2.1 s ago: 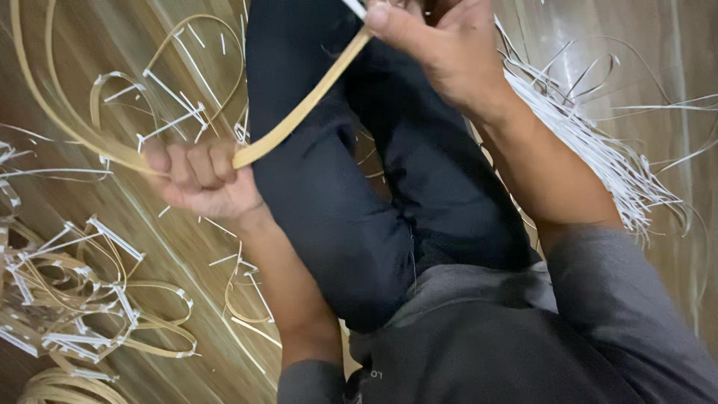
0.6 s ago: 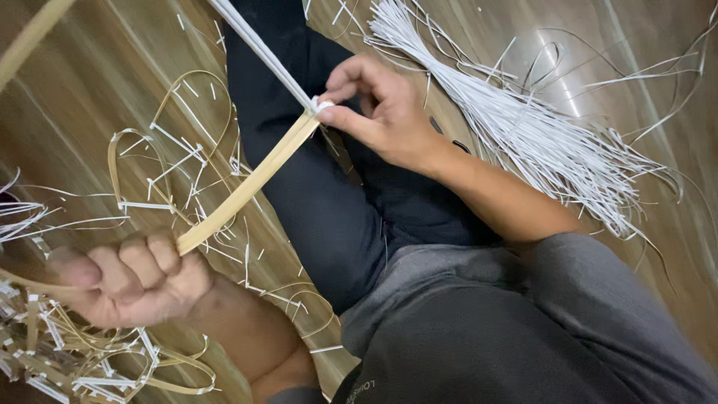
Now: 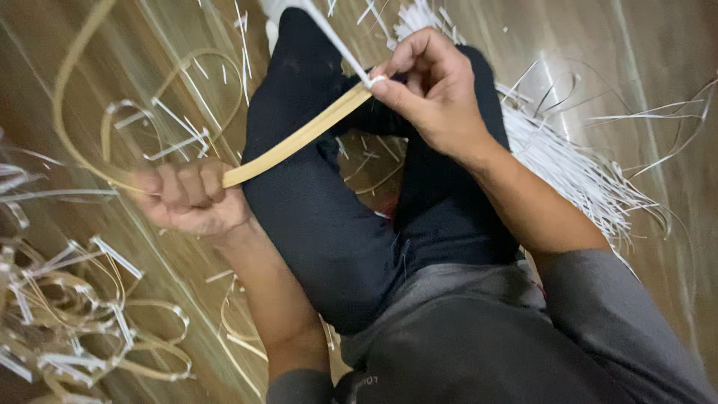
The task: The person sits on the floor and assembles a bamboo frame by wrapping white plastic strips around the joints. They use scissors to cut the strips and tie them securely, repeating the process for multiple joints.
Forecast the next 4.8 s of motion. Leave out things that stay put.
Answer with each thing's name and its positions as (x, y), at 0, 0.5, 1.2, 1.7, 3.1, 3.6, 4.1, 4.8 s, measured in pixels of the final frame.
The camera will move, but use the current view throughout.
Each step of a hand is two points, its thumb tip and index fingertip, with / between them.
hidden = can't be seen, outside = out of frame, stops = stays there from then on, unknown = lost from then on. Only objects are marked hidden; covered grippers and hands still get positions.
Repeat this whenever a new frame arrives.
bamboo loop frames with white crossbars: (241, 168) (237, 180) (200, 142) (316, 200) (288, 208) (292, 209) (302, 196) (302, 200)
left hand: (129, 181)/(160, 198) (144, 202)/(163, 213) (73, 247)/(142, 255) (289, 204)/(297, 227) (229, 243)/(236, 251) (239, 248)/(247, 248) (252, 229)/(254, 243) (250, 234)/(255, 246)
right hand: (380, 82)/(401, 67) (396, 114)/(419, 102) (367, 110)/(376, 87) (331, 210)/(304, 174) (527, 120)/(531, 108) (483, 104)/(483, 80) (493, 101)/(496, 87) (483, 100)/(481, 94)

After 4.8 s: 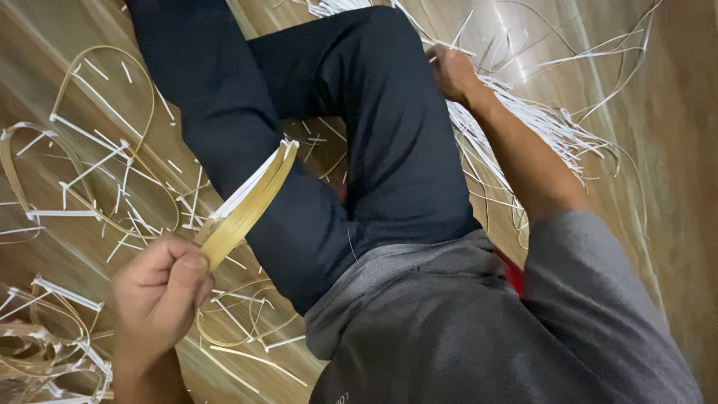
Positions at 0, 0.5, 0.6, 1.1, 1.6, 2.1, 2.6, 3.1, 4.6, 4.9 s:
bamboo loop frames with white crossbars: (247, 208) (243, 212) (244, 215) (244, 254) (240, 257) (257, 264) (298, 246) (266, 192) (237, 165) (235, 163)
long white plastic strip: hidden hidden hidden hidden hidden hidden outside outside (334, 267) (349, 267)
left hand: (194, 257)/(205, 267) (189, 261)/(202, 271) (190, 265)/(200, 270) (199, 303)/(202, 306) (207, 302)/(210, 308) (223, 310)/(226, 317) (244, 279)/(248, 287) (233, 233)/(239, 241) (206, 183)/(211, 208) (203, 181)/(208, 207)
right hand: (429, 58)/(427, 52) (425, 61)/(425, 56) (423, 53)/(429, 46) outside (386, 46)/(390, 28) outside outside outside (316, 265)/(298, 257) (342, 277)/(327, 261)

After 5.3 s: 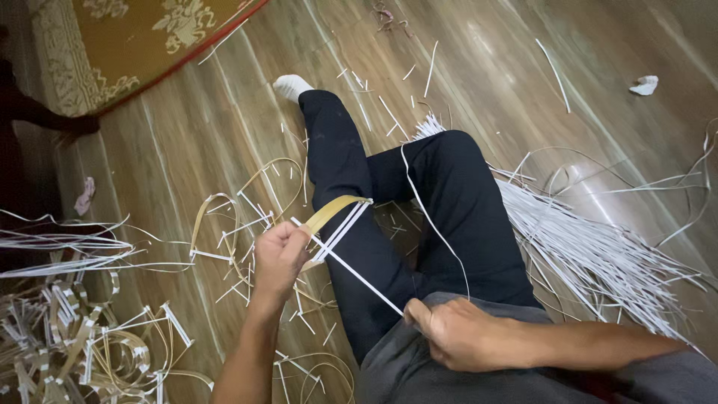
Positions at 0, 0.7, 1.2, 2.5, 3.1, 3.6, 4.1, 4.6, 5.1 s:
bamboo loop frames with white crossbars: (330, 220) (353, 236) (349, 251) (344, 252) (348, 247) (356, 254) (312, 260) (332, 256) (338, 239)
long white plastic strip: (432, 305) (419, 311) (397, 247) (394, 232) (400, 230) (398, 208) (371, 226) (380, 217) (330, 223)
left hand: (304, 227)/(302, 246) (328, 263)/(324, 280) (296, 269)/(310, 290) (291, 275)/(297, 287) (276, 286)/(284, 300) (299, 268)/(310, 274) (334, 281)/(345, 287) (340, 285)/(339, 301) (296, 259)/(301, 273)
right hand: (436, 343)/(412, 318) (347, 283)/(339, 291) (351, 298)/(356, 321) (329, 289)/(341, 308) (317, 266)/(309, 269) (283, 234)/(276, 226) (338, 283)/(333, 244) (323, 291)/(312, 272) (334, 317)/(330, 307)

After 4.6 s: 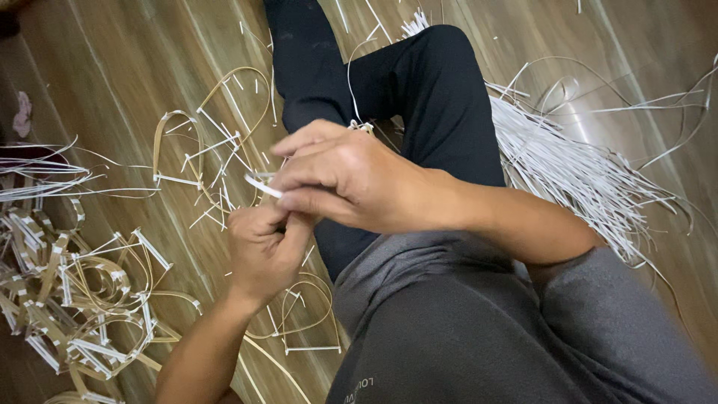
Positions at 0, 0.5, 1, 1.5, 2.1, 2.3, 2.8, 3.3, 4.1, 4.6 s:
bamboo loop frames with white crossbars: (297, 174) (306, 157) (293, 153) (264, 135) (169, 150) (277, 134) (289, 139) (352, 178) (252, 140) (284, 138)
long white plastic strip: (348, 129) (294, 137) (289, 128) (275, 190) (405, 93) (342, 138) (349, 156) (258, 183) (280, 209) (327, 111)
left hand: (307, 205)/(307, 221) (260, 178)/(267, 193) (245, 192)/(256, 203) (222, 164)/(229, 178) (137, 179)/(147, 181) (251, 201)/(251, 208) (255, 193)/(259, 207) (292, 216)/(307, 221) (317, 218)/(316, 220) (269, 194)/(273, 197)
right hand: (282, 207)/(269, 188) (298, 235)/(293, 226) (289, 228)/(285, 221) (300, 232)/(286, 232) (434, 137)/(464, 131) (306, 225)/(292, 176) (280, 223)/(290, 225) (246, 162)/(243, 161) (295, 226)/(281, 201) (310, 213)/(305, 208)

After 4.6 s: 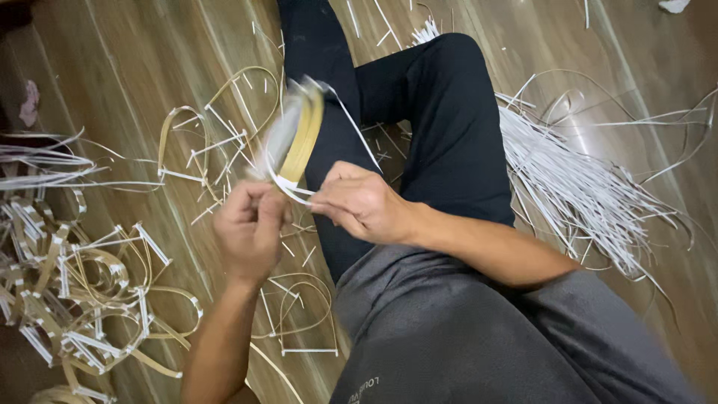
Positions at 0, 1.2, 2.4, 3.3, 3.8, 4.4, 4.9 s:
bamboo loop frames with white crossbars: (292, 137) (192, 115) (300, 134) (290, 138) (322, 147) (370, 190) (310, 141)
long white plastic strip: (337, 112) (310, 102) (295, 190) (422, 149) (399, 164) (277, 193) (334, 198)
left hand: (274, 192)/(278, 195) (292, 194)/(285, 200) (256, 169)/(262, 186) (259, 183)/(261, 195) (291, 193)/(288, 207) (307, 229)/(315, 234) (296, 199)/(306, 200)
right hand: (315, 213)/(310, 208) (328, 223)/(313, 237) (303, 210)/(296, 206) (334, 206)/(330, 179) (314, 213)/(321, 223) (265, 171)/(259, 169) (333, 203)/(324, 176)

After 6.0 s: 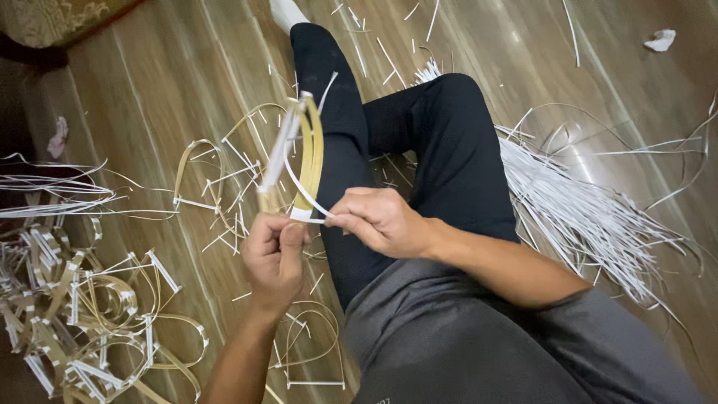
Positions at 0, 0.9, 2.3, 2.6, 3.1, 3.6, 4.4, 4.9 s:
bamboo loop frames with white crossbars: (295, 157) (317, 162) (332, 175) (378, 194) (366, 190) (322, 168) (186, 161) (276, 148)
long white plastic strip: (309, 196) (300, 182) (377, 258) (316, 209) (432, 198) (295, 227) (338, 236) (333, 228)
left hand: (299, 225)/(297, 230) (284, 214)/(290, 225) (320, 215)/(308, 224) (330, 236)/(338, 245) (326, 230)/(336, 238) (326, 220)/(334, 229) (293, 209)/(286, 194) (274, 211)/(279, 219)
right hand: (336, 217)/(330, 217) (329, 223)/(323, 222) (346, 228)/(346, 242) (304, 191)/(296, 194) (316, 214)/(317, 208) (309, 233)/(297, 222) (309, 215)/(305, 209) (309, 208)/(311, 210)

